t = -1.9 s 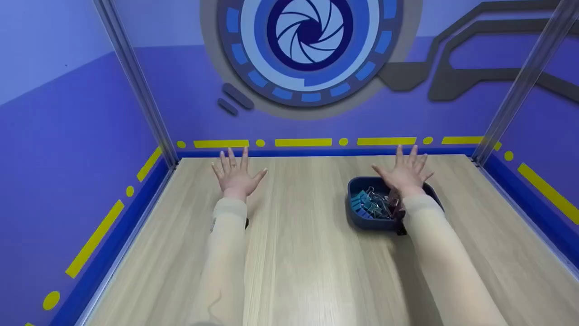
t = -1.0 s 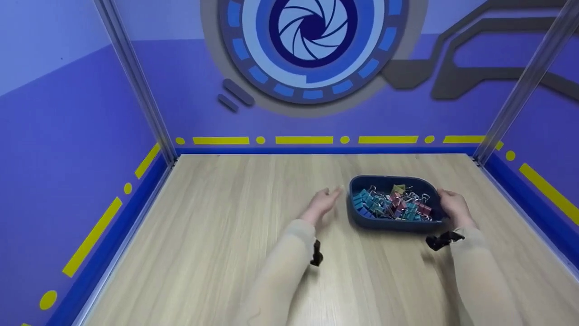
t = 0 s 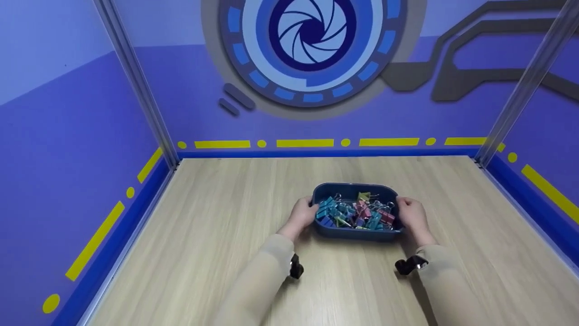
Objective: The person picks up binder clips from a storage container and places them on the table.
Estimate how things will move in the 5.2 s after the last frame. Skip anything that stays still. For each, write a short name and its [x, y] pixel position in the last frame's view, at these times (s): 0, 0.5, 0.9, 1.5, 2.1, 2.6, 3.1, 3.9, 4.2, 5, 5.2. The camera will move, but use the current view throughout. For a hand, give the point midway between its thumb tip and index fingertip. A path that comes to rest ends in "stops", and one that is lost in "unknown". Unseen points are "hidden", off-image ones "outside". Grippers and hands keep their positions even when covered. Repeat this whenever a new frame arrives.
dark blue plastic container: [357, 212] [335, 215] [319, 217] stops
teal binder clip: [375, 221] [375, 221] [375, 221] [375, 221] [375, 221] [375, 221] [375, 221] [375, 221] [331, 215] [335, 208] [341, 203]
left hand: [322, 205] [299, 210] [283, 214] [277, 219] stops
right hand: [400, 201] [377, 203] [362, 205] [359, 205] [359, 207] [359, 206] [357, 196] [331, 233] [335, 228] [347, 216] [353, 210]

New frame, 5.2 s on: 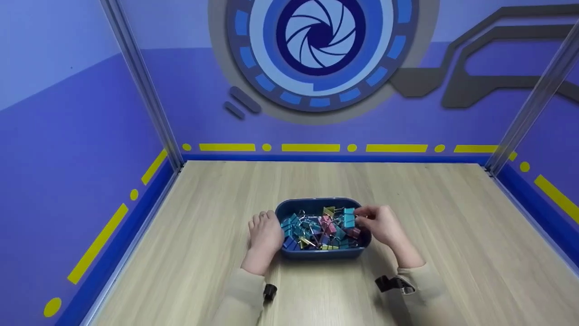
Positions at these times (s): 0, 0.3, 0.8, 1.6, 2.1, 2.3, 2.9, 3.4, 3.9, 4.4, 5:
teal binder clip: [349, 217] [361, 206] [368, 197] [365, 206] stops
pink binder clip: [353, 232] [353, 232] [353, 232] [353, 232] [353, 232] [353, 232] [353, 232] [353, 232] [350, 233] [347, 229] [349, 215]
right hand: [359, 219] [371, 207] [377, 197] [373, 205] [372, 198] [366, 197] [356, 222] [355, 230] [353, 235] [354, 227] [358, 215]

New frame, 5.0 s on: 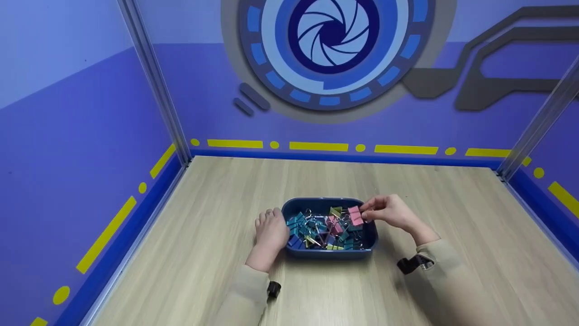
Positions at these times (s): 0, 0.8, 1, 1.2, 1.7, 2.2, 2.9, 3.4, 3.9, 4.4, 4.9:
pink binder clip: [356, 216] [392, 199] [399, 201] [401, 205] [395, 209] stops
right hand: [365, 216] [401, 199] [407, 200] [409, 204] [400, 208] [400, 203] [371, 214] [358, 243] stops

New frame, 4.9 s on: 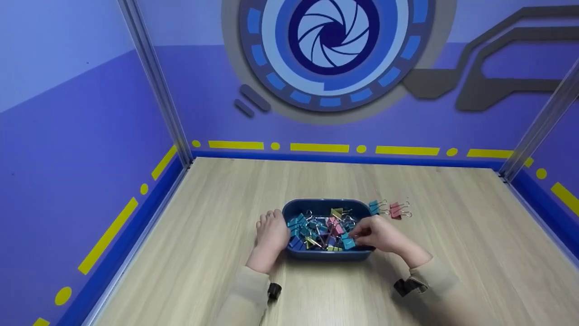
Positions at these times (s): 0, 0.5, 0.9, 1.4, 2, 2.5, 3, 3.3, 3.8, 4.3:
teal binder clip: [348, 242] [351, 232] [365, 223] [398, 211] [424, 209] [418, 214] stops
right hand: [355, 242] [360, 234] [374, 225] [407, 213] [432, 211] [425, 214] [423, 215] [424, 213] [413, 199] [372, 207]

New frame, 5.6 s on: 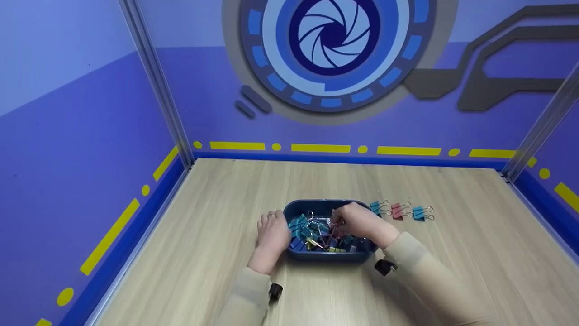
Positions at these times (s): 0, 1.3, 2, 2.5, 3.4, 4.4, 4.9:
pink binder clip: [337, 228] [352, 217] [388, 205] [431, 202] [441, 217] stops
right hand: [338, 231] [362, 218] [399, 205] [441, 203] [450, 214] [421, 197] [369, 220]

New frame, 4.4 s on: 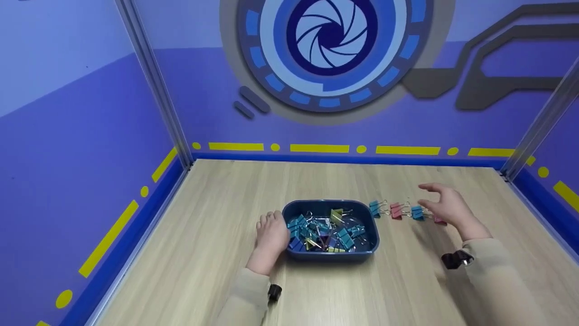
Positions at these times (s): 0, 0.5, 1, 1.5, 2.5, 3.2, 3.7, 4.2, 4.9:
teal binder clip: [346, 239] [346, 239] [346, 239] [345, 240] [347, 222] [384, 209] [435, 204] [472, 210] [468, 222]
right hand: [420, 196] [368, 220] [354, 235] [351, 239] [357, 224] [394, 211] [445, 206] [479, 212] [477, 223]

